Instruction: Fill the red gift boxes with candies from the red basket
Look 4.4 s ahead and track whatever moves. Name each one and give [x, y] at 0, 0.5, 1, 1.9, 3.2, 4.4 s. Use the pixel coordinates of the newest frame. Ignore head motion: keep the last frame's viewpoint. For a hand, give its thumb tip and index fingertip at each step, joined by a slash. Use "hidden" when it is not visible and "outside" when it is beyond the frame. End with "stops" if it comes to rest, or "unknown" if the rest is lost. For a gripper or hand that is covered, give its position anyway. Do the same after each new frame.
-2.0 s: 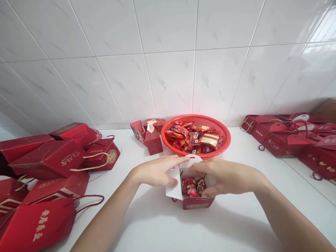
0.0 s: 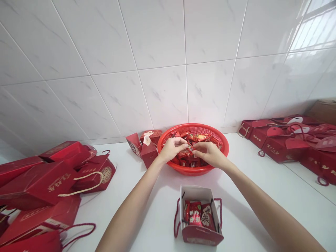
red wrapped candies with white label: [192, 149] [195, 150] [196, 147] [196, 147] [200, 144] hidden
left hand: [192, 146]/[187, 146] [184, 161]/[191, 160] [193, 167]/[195, 167] [191, 145]/[193, 139] [195, 145]/[193, 133] [187, 185]/[191, 191]
right hand: [192, 151]/[191, 152] [194, 147]/[199, 149] [196, 146]/[199, 148] [199, 140]/[202, 140] [210, 144]/[202, 139] [203, 196]/[193, 198]

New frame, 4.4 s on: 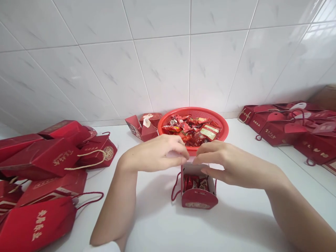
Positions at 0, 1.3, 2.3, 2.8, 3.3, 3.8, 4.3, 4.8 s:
red gift box with round gold emblem and cord handles: [198, 189] [201, 193] [200, 196] [200, 199] [201, 194] [204, 189] [205, 189] [199, 178]
left hand: [187, 160]/[191, 165] [199, 177]/[192, 177] [198, 181]/[187, 187] [203, 187]/[189, 183] [201, 182]/[190, 182] [206, 188]/[207, 188] [200, 183]/[206, 172] [197, 177]/[195, 172]
right hand: [201, 170]/[192, 171] [214, 205]/[202, 179] [205, 218]/[207, 193] [206, 205]/[205, 189] [212, 180]/[205, 183] [215, 168]/[213, 164] [213, 179]/[212, 181] unknown

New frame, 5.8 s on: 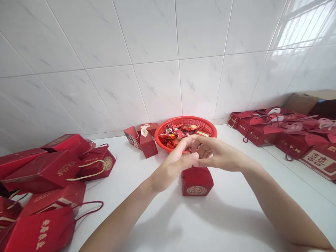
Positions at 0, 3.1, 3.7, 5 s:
red gift box with round gold emblem and cord handles: [98, 162] [120, 154] [186, 179] [181, 179]
left hand: [198, 153]/[200, 138] [106, 141]/[102, 145] [176, 163]/[172, 168] [176, 144]/[180, 142]
right hand: [194, 163]/[195, 154] [241, 150]/[253, 159] [193, 186]/[188, 184] [198, 139]/[197, 142]

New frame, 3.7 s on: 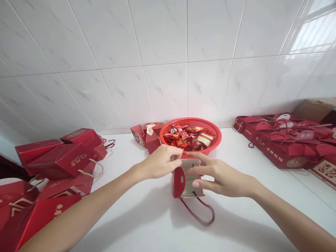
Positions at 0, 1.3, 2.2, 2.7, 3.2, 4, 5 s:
bunch of red candy packets with black lettering: hidden hidden [193, 125] [200, 121] [201, 122] [200, 127] [201, 128]
left hand: [180, 162]/[175, 167] [180, 144]/[184, 142] [190, 123]/[190, 126] [188, 136]/[193, 134] [188, 132]/[190, 136] [191, 128]/[189, 135] [186, 145]/[189, 143]
right hand: [195, 185]/[190, 183] [202, 140]/[201, 143] [193, 127]/[193, 125] [199, 122]/[199, 124] [199, 124]/[201, 125] [194, 129]/[196, 127] [195, 131]/[197, 130]

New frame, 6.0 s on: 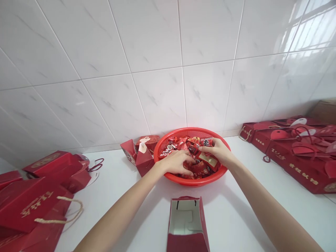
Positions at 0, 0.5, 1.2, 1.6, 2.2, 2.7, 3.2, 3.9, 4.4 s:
bunch of red candy packets with black lettering: [207, 143] [210, 140] [214, 137] [216, 137] [218, 136] [217, 137] [215, 138] stops
left hand: [192, 176]/[194, 167] [192, 162]/[191, 160] [196, 168]/[203, 171] [201, 172]/[209, 152] [201, 154]/[207, 144] [200, 163]/[204, 163] [191, 143]/[196, 142] [200, 177]/[209, 171] [199, 178]/[209, 171]
right hand: [197, 148]/[202, 147] [199, 143]/[203, 143] [204, 138]/[208, 139] [205, 137]/[210, 139] [209, 136]/[213, 139] [208, 137]/[213, 139] [206, 139]/[209, 140] stops

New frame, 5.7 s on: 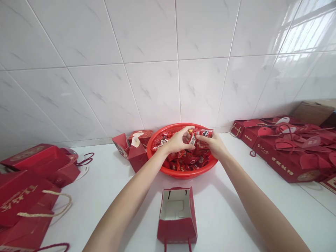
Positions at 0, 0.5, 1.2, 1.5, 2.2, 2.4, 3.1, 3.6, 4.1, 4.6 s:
bunch of red candy packets with black lettering: [203, 135] [205, 135] [204, 137] [204, 137] [204, 137] [203, 137] [203, 137] [204, 137] [204, 137] [187, 177]
small red and white wrapped candy: [193, 140] [195, 139] [194, 141] [194, 141] [194, 142] [193, 141] [194, 142] [194, 142] [193, 142] [178, 198]
red patterned wrapped candy: hidden hidden hidden hidden hidden hidden [180, 148] [178, 147] [175, 144] [168, 175]
left hand: [195, 148]/[196, 129] [184, 146]/[189, 143] [178, 145]/[181, 147] [168, 143]/[176, 140] [163, 139]/[166, 135] [167, 141]/[169, 141] [178, 153]/[177, 146] [180, 154]/[181, 147] [175, 140]/[174, 138] [173, 206]/[178, 207]
right hand: [195, 136]/[197, 136] [197, 134]/[200, 136] [196, 136]/[199, 137] [196, 136]/[199, 137] [196, 136]/[200, 137] [195, 136]/[199, 137] [195, 137]/[198, 138] [195, 137]/[198, 137] [195, 135]/[198, 137] [174, 189]/[165, 182]

